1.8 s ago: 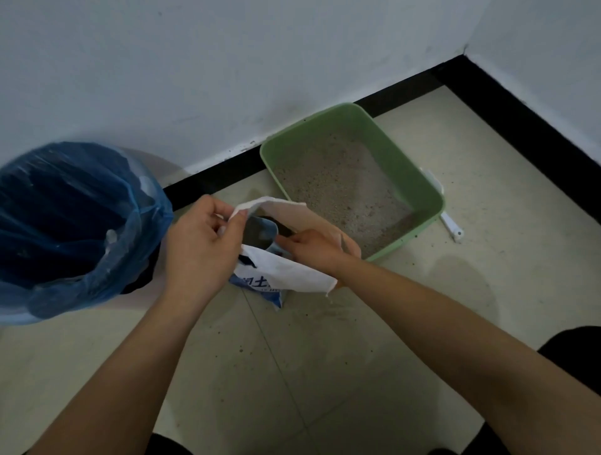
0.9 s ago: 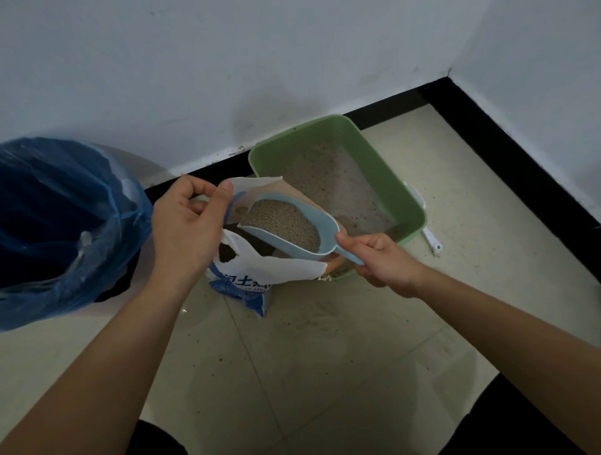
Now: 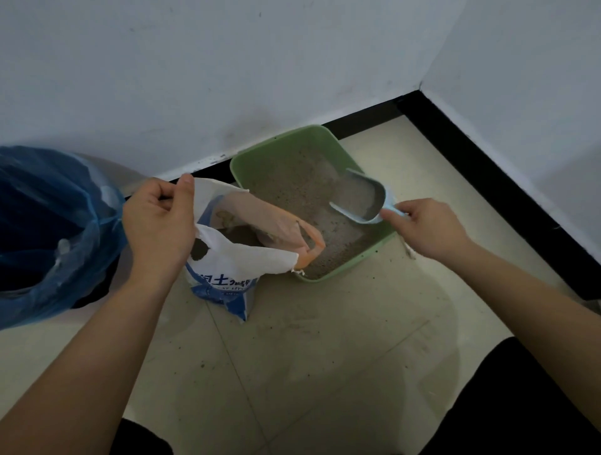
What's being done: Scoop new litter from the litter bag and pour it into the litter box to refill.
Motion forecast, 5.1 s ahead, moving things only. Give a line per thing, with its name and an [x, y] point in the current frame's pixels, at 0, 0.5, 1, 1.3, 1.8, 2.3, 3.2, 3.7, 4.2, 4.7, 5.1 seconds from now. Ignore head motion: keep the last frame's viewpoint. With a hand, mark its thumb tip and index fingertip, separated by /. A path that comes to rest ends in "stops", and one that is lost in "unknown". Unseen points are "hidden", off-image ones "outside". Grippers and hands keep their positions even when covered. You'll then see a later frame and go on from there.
white and blue cat litter bag: [242, 249] [244, 249] [239, 254] [239, 260] [234, 264] [231, 270] [223, 282] [235, 265] [236, 256] [250, 240] [254, 243]
light blue plastic scoop: [364, 200] [358, 199] [291, 242] [235, 242] [231, 256] [234, 239] [227, 258] [219, 244] [251, 232] [313, 188] [327, 166]
left hand: [184, 172]/[186, 201] [189, 175]/[189, 203] [193, 180]/[196, 199] [199, 189]/[200, 210] [187, 211]/[187, 226] [202, 223]/[200, 235] [200, 235]/[198, 249] [193, 210]/[193, 219] [179, 193]/[186, 205] [201, 179]/[207, 193] [199, 182]/[206, 196]
right hand: [384, 205]/[389, 223] [383, 215]/[385, 212] [331, 253]/[330, 253] [257, 246]/[258, 245] [246, 261]/[248, 256] [242, 250]/[250, 249] [235, 252]/[235, 265] [233, 248]/[236, 266] [295, 228]/[292, 259] [368, 202]/[348, 226] [338, 179]/[336, 192]

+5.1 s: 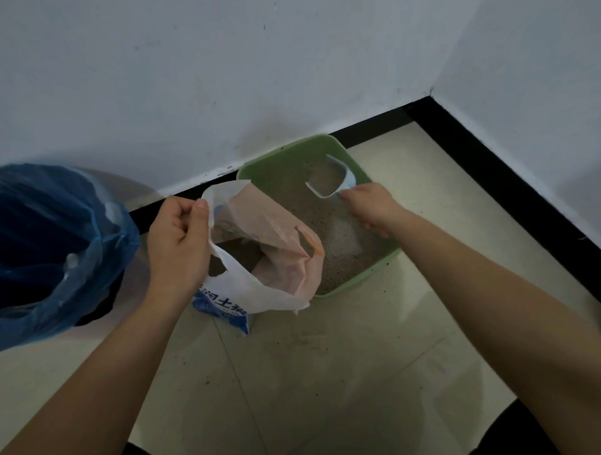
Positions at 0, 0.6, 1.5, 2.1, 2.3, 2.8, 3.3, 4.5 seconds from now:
white and blue cat litter bag: [256, 261] [245, 264] [236, 284] [229, 288] [232, 288] [229, 286] [228, 275] [258, 263]
light blue plastic scoop: [333, 178] [322, 166] [234, 245] [236, 266] [234, 265] [218, 266] [232, 248] [386, 234]
left hand: [201, 199]/[207, 214] [187, 206]/[194, 222] [196, 237]/[195, 247] [199, 243]/[199, 247] [201, 243]/[202, 248] [194, 239]/[192, 247] [177, 220]/[182, 225] [212, 204]/[213, 211]
right hand: [345, 191]/[343, 204] [341, 182]/[337, 194] [240, 260]/[250, 249] [245, 267]/[242, 260] [239, 261]/[237, 264] [220, 271]/[224, 282] [259, 253]/[262, 276] [400, 241]/[423, 248]

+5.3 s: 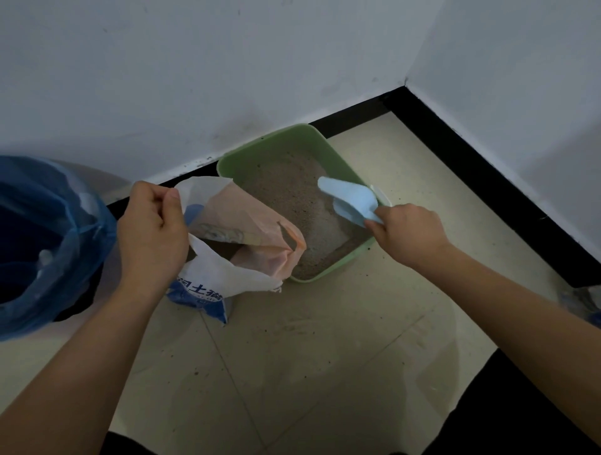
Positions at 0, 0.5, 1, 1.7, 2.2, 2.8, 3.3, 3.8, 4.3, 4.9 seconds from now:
white and blue cat litter bag: [230, 250] [217, 256] [221, 261] [207, 268] [205, 264] [204, 245] [217, 236] [223, 237] [225, 237] [208, 252]
light blue plastic scoop: [352, 201] [274, 208] [199, 238] [207, 262] [186, 244] [220, 212] [333, 187] [341, 204] [351, 209] [252, 214]
left hand: [172, 189]/[175, 197] [156, 194]/[162, 202] [171, 236]/[170, 240] [181, 238]/[178, 250] [161, 220]/[160, 227] [133, 188]/[138, 192] [159, 186]/[163, 190] [169, 187]/[171, 191] [170, 185]/[172, 189] [153, 188]/[154, 192]
right hand: [369, 216]/[382, 221] [326, 231]/[323, 225] [211, 252]/[215, 252] [201, 259]/[207, 265] [197, 246]/[198, 252] [274, 221]/[275, 244] [367, 204]/[361, 223] [365, 235]/[365, 217] [365, 241]/[367, 233] [304, 232]/[296, 230]

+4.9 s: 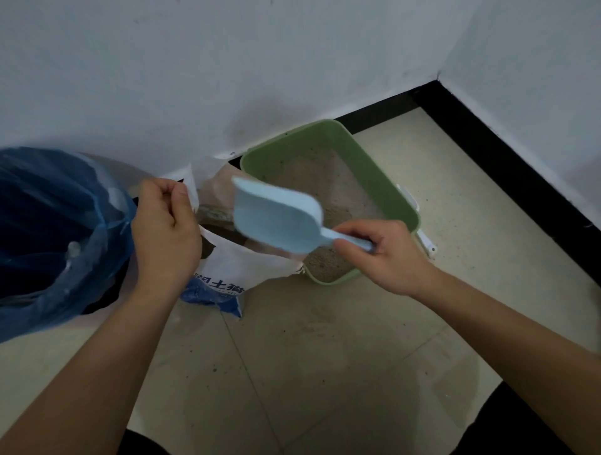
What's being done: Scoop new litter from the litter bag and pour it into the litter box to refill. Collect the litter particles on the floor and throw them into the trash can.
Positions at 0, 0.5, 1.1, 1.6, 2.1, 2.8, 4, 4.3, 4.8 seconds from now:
white and blue cat litter bag: [235, 253] [237, 244] [194, 283] outside hidden hidden hidden hidden hidden
light blue plastic scoop: [284, 218] [244, 233] [244, 233] [244, 233] [244, 233] [244, 233] [244, 233] hidden hidden
left hand: [181, 186]/[182, 190] [182, 190]/[182, 193] outside unknown
right hand: [334, 237]/[326, 234] [278, 227]/[309, 176] [251, 217]/[232, 203] unknown

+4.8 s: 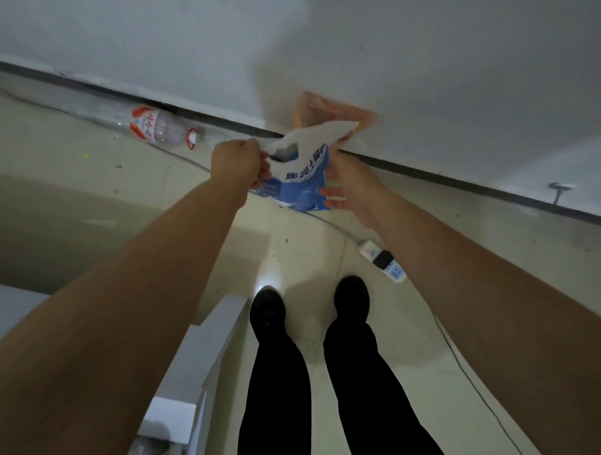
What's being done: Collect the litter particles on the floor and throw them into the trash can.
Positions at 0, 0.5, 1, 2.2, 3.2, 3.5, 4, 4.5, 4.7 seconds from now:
white and blue cat litter bag: [302, 164] [300, 177] [300, 177] hidden hidden hidden hidden hidden hidden
left hand: [251, 146]/[265, 157] [246, 128]/[235, 75] unknown
right hand: [324, 149]/[320, 160] [417, 154]/[445, 112] unknown

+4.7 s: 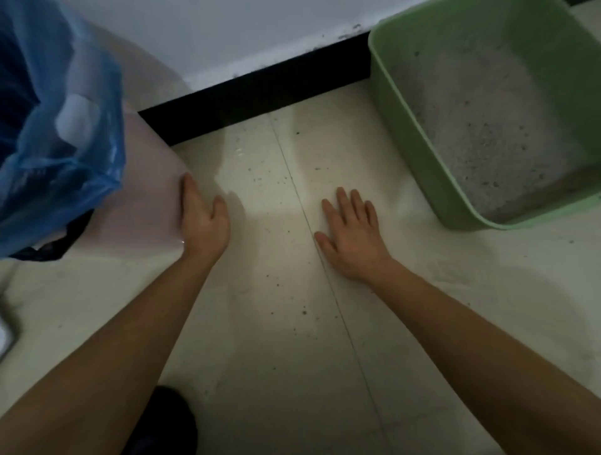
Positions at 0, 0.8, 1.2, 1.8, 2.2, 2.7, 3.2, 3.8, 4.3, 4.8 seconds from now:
pink trash can with blue liner: [75, 155] [110, 175] stops
left hand: [216, 196]/[185, 177] [280, 168]/[270, 142] [226, 152]/[220, 137] [292, 193]/[297, 172] [225, 169]/[215, 153] [292, 222]/[294, 198] [158, 276]/[129, 274] [202, 281]/[182, 264] [347, 306]/[315, 272] [269, 232]/[252, 208]
right hand: [320, 231]/[329, 198] [335, 152]/[349, 127] [282, 146]/[282, 125] [315, 123]/[317, 108] [276, 221]/[263, 201] [322, 147]/[332, 122] [264, 312]/[253, 275] [344, 282]/[356, 241] [416, 283]/[444, 256] [355, 281]/[380, 243]

